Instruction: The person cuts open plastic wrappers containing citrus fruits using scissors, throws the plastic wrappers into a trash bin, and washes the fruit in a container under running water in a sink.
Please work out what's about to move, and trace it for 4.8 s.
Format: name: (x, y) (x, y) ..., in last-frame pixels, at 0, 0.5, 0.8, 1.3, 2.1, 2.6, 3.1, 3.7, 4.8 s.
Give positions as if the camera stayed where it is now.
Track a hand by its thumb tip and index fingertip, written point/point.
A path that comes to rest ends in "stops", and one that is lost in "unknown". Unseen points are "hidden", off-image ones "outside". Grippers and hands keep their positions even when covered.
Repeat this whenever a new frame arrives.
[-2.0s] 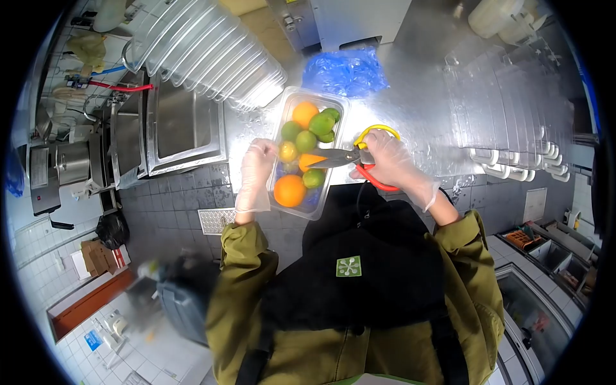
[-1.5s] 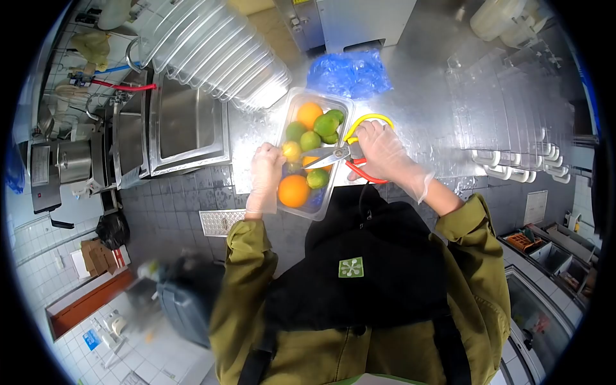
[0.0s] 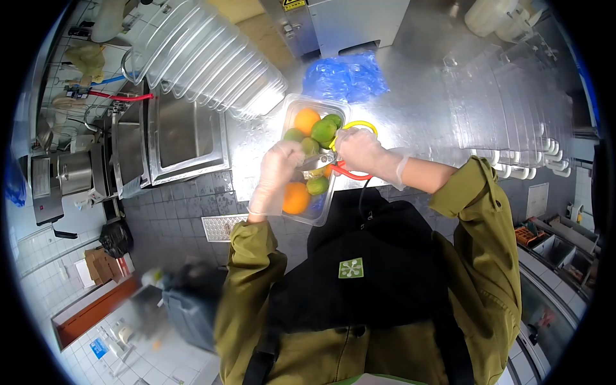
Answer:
red and yellow handled scissors: (330, 159) (348, 155) (339, 158) (339, 165) (385, 148) (377, 160) (381, 162) (387, 161) (396, 167)
yellow lemon: hidden hidden (304, 172) (292, 172) (300, 161) (315, 163) (315, 165) (325, 162) (325, 156)
clear plastic wrapper: hidden (307, 149) (304, 151) (293, 164) (299, 161) (306, 163) (305, 160) hidden (319, 65)
left hand: (298, 155)/(297, 154) (293, 160)/(297, 156) (290, 151)/(303, 155) (283, 156)/(287, 156) (288, 156)/(289, 156) (297, 149)/(301, 157) (291, 150)/(291, 148) (317, 162)/(319, 157) (321, 81)/(318, 81)
right hand: (346, 159)/(349, 145) (350, 174)/(365, 150) (339, 181)/(352, 153) (340, 189)/(354, 152) (390, 147)/(384, 163) (379, 174)/(376, 178) (384, 181)/(385, 179) (392, 175)/(396, 181) (397, 185)/(399, 181)

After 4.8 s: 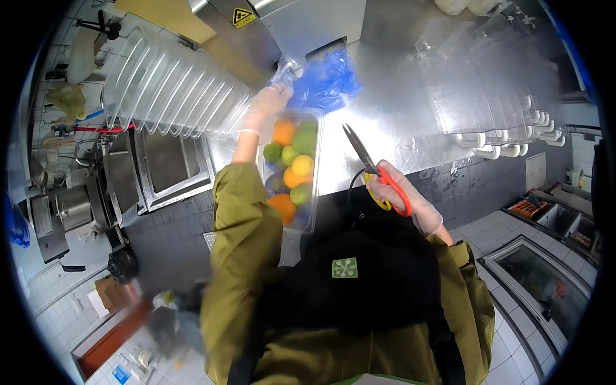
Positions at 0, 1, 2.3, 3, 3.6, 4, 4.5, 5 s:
red and yellow handled scissors: (372, 168) (366, 167) (310, 170) (301, 163) (385, 168) (381, 170) (377, 170) (386, 172)
clear plastic wrapper: (286, 73) (277, 88) stops
green lime: (276, 183) hidden (273, 183) (267, 168) (273, 185) stops
blue plastic wrapper: (274, 184) (272, 169) (273, 184) (261, 174) (285, 89) hidden hidden hidden
left hand: (289, 90)/(287, 90) (271, 191)/(272, 188) (270, 185)/(271, 179) (260, 158)/(261, 152) (280, 95)/(275, 90) (280, 167)/(276, 149) (276, 157)/(270, 142) (273, 144)/(272, 138)
right hand: (375, 186)/(377, 182) (368, 182)/(369, 178) (341, 206)/(323, 167) (325, 203)/(315, 161) (378, 211)/(396, 178) (377, 210)/(394, 180) (371, 210)/(389, 183) (376, 213)/(394, 188)

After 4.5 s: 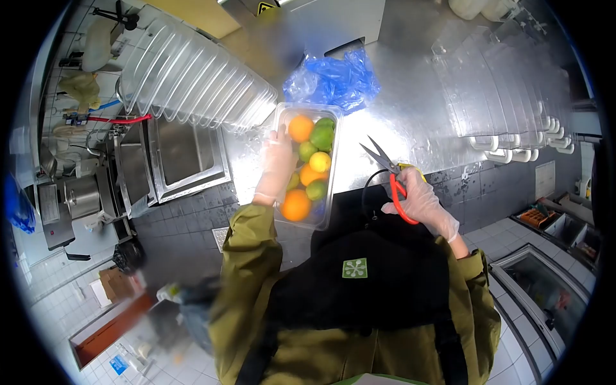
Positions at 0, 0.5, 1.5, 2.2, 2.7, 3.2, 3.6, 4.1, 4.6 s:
red and yellow handled scissors: (394, 168) (403, 171) (367, 159) (332, 147) (316, 148) (330, 153) (336, 157) (340, 168) (377, 166)
green lime: hidden hidden (295, 156) (293, 160) (294, 162) (296, 165) (297, 167) (292, 169) (291, 167)
blue plastic wrapper: hidden (296, 147) (296, 150) (292, 158) (286, 156) (281, 154) (293, 149) (298, 157) (297, 156)
left hand: (294, 152)/(288, 138) (291, 140)/(289, 134) (283, 142)/(283, 143) (289, 149)/(290, 149) (303, 149)/(304, 148) (267, 145)/(274, 145) (280, 157)/(289, 148) (275, 154)/(276, 156) (277, 153)/(279, 154)
right hand: (386, 208)/(405, 181) (391, 211)/(410, 186) (372, 209)/(378, 163) (359, 180)/(350, 139) (339, 161)/(330, 143) (344, 163)/(345, 150) (341, 177)/(352, 155) (348, 201)/(361, 171) (374, 202)/(389, 178)

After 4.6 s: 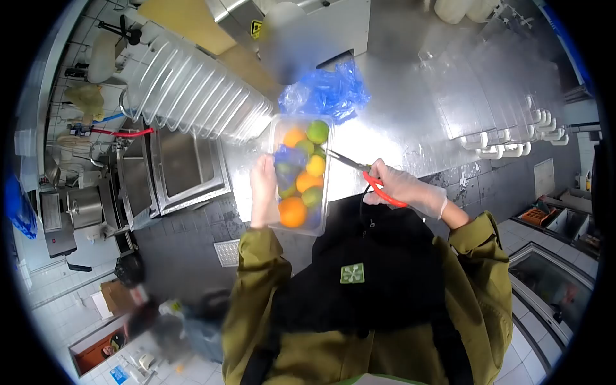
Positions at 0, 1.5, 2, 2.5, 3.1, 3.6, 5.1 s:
red and yellow handled scissors: (366, 168) (375, 162) (380, 158) (366, 157) (375, 149) (371, 158) (326, 174)
green lime: (287, 175) (294, 166) (290, 166) (289, 175) (256, 174) stops
blue plastic wrapper: (290, 162) (291, 151) (341, 123) (383, 101) stops
blue plastic wrapper: (313, 218) (313, 218) (313, 218) (313, 218) (312, 211) (311, 205) hidden
left hand: (272, 161)/(275, 163) (280, 130)/(279, 124) (296, 131)/(290, 128) (304, 188)/(296, 165) (313, 205)/(314, 194) (311, 215)/(312, 191) (300, 180)/(302, 181)
right hand: (365, 202)/(379, 179) (370, 192)/(383, 175) (378, 183)/(383, 174) (367, 181)/(374, 171) (376, 173)/(381, 167) (372, 186)/(378, 175) (339, 199)/(335, 165)

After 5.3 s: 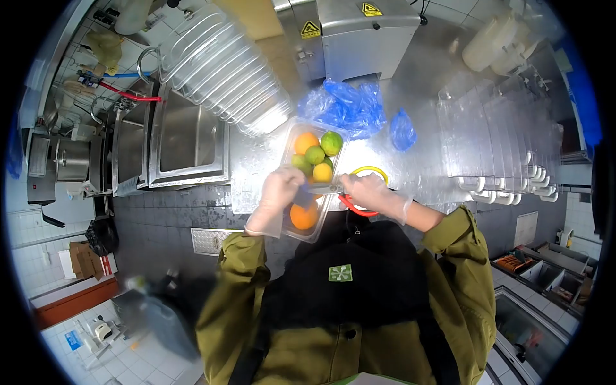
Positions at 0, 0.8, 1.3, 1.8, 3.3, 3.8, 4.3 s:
red and yellow handled scissors: (339, 189) (356, 186) (342, 183) (362, 189) (389, 198) (386, 196) (384, 194)
green lime: (304, 197) (307, 189) (303, 190) (299, 194) hidden (297, 145) (297, 145)
blue plastic wrapper: (304, 195) (309, 187) (304, 187) (292, 188) (346, 122) (386, 133) (386, 133)
left hand: (298, 180)/(299, 178) (298, 181)/(300, 180) (293, 178)/(296, 177) (287, 183)/(285, 175) (339, 102)/(340, 99) (287, 210)/(282, 195) (298, 166)/(287, 151)
right hand: (342, 209)/(351, 182) (355, 220)/(371, 180) (347, 200)/(355, 181) (358, 212)/(375, 191) (379, 214)/(392, 206) stops

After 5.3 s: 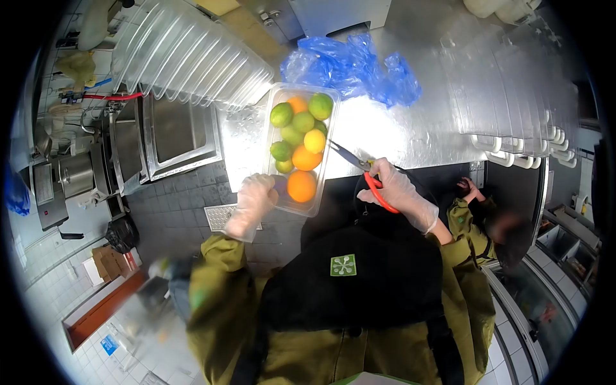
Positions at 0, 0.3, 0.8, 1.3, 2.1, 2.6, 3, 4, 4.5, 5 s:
red and yellow handled scissors: (366, 167) (341, 175) (352, 160) (317, 162) (324, 161) (311, 167) (312, 175) (400, 179) (406, 113) (504, 76)
dark green lime: (280, 184) (293, 168) (291, 165) (293, 165) (297, 163) hidden hidden hidden (284, 156) (284, 156)
blue plastic wrapper: (279, 184) (290, 168) (291, 164) (292, 162) (295, 159) (281, 151) (275, 163) (342, 51) hidden hidden
left hand: (270, 189)/(269, 187) (271, 168)/(268, 164) (286, 162)/(286, 152) (297, 168)/(297, 163) (264, 159)/(265, 153) (262, 160)/(284, 152) (266, 160)/(275, 152) (334, 49)/(335, 38) unknown
right hand: (362, 196)/(376, 169) (348, 207)/(357, 170) (360, 201)/(362, 153) (340, 199)/(335, 150) (327, 182)/(341, 158) (319, 177)/(330, 170) (314, 198)/(328, 176) (390, 191)/(399, 196) (408, 134)/(425, 136) (528, 133)/(543, 133)

